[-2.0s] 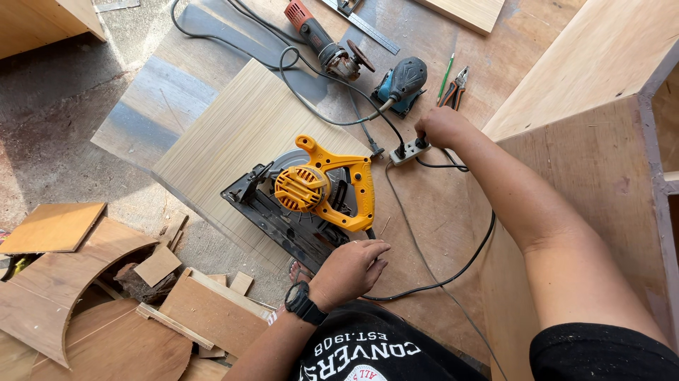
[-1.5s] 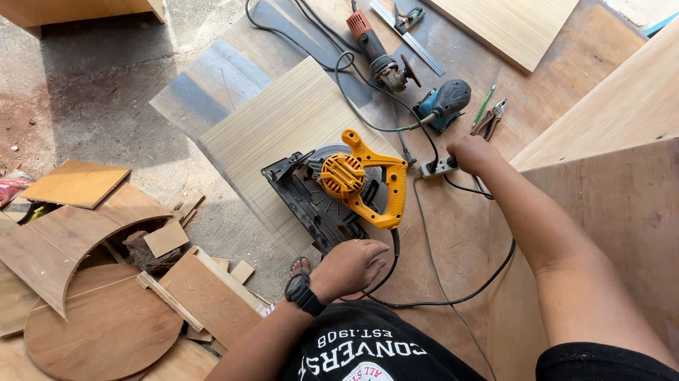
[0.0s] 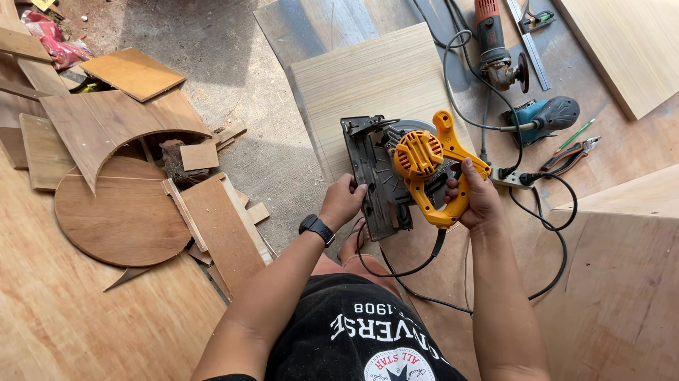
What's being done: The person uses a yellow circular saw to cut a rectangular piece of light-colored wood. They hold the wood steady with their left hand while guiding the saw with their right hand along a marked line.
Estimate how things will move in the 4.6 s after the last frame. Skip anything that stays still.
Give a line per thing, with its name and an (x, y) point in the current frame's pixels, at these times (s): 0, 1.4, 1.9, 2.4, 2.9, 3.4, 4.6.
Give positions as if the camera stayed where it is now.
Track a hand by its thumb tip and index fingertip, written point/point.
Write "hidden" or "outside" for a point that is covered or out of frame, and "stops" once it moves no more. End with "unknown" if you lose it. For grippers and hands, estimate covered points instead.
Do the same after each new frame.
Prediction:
yellow circular saw: (414, 169) (379, 302) (390, 298) (386, 287) (383, 284) (381, 282) (376, 286)
light rectangular wood board: (377, 106) (372, 136) (373, 141) (373, 138) (373, 139) (374, 142) (374, 145)
left hand: (364, 187)/(358, 189) (333, 181)/(331, 178) (333, 181)/(330, 176) (333, 183)/(329, 179) stops
right hand: (466, 158)/(455, 167) (418, 320)/(418, 307) (431, 300)/(431, 286) (430, 294)/(435, 278) (430, 292)/(431, 276) (426, 288)/(428, 270) (427, 295)/(426, 277)

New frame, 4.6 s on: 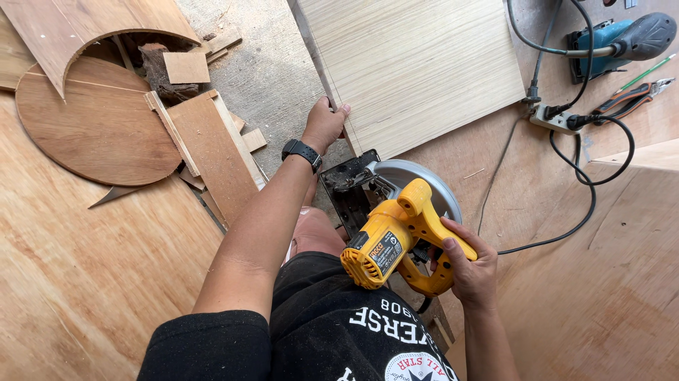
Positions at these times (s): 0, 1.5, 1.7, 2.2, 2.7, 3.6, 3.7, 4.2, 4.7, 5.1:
left hand: (347, 104)/(340, 105) (350, 104)/(341, 105) (351, 103)/(342, 104) (346, 99)/(322, 92) (385, 101)/(393, 21) stops
right hand: (446, 239)/(446, 219) (446, 226)/(445, 208) (444, 226)/(445, 208) (442, 227)/(444, 209) (445, 228)/(440, 209) (431, 229)/(435, 207) stops

